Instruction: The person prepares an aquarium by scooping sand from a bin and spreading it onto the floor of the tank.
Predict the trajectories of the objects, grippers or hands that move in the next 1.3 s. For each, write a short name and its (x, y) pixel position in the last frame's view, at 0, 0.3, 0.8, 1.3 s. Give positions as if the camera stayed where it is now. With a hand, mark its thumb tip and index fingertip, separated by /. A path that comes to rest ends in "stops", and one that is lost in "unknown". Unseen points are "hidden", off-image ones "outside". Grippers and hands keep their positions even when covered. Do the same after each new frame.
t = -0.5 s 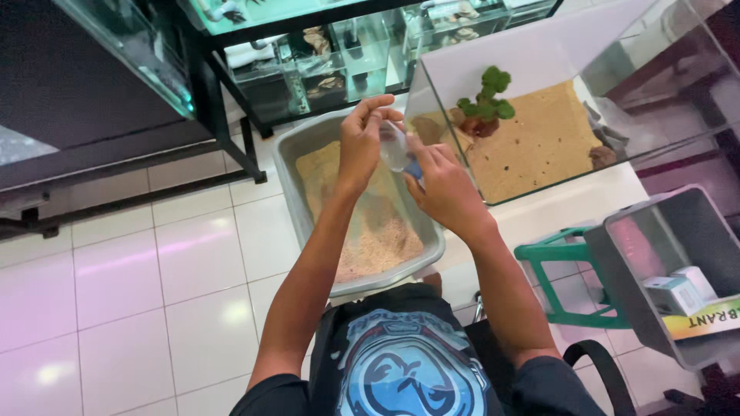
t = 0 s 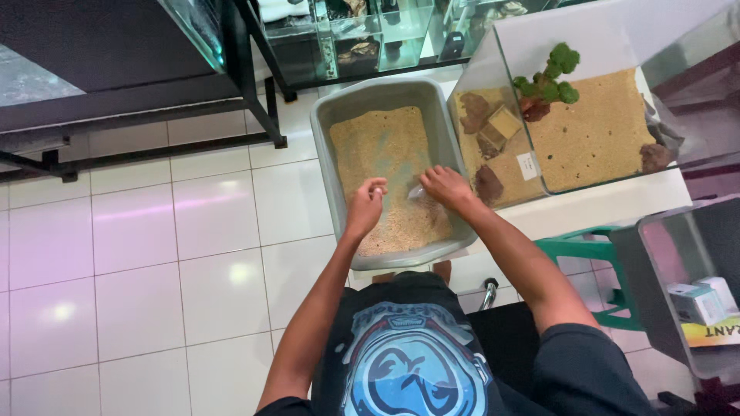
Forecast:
small sieve scoop with blue handle: (417, 192) (421, 208) (411, 231) (380, 235)
left hand: (379, 192)/(386, 181) (380, 213)/(388, 206) (359, 216)/(370, 202) (349, 217)/(357, 201)
right hand: (433, 187)/(426, 181) (430, 203)/(426, 201) (426, 244)/(427, 241) (384, 248)/(384, 244)

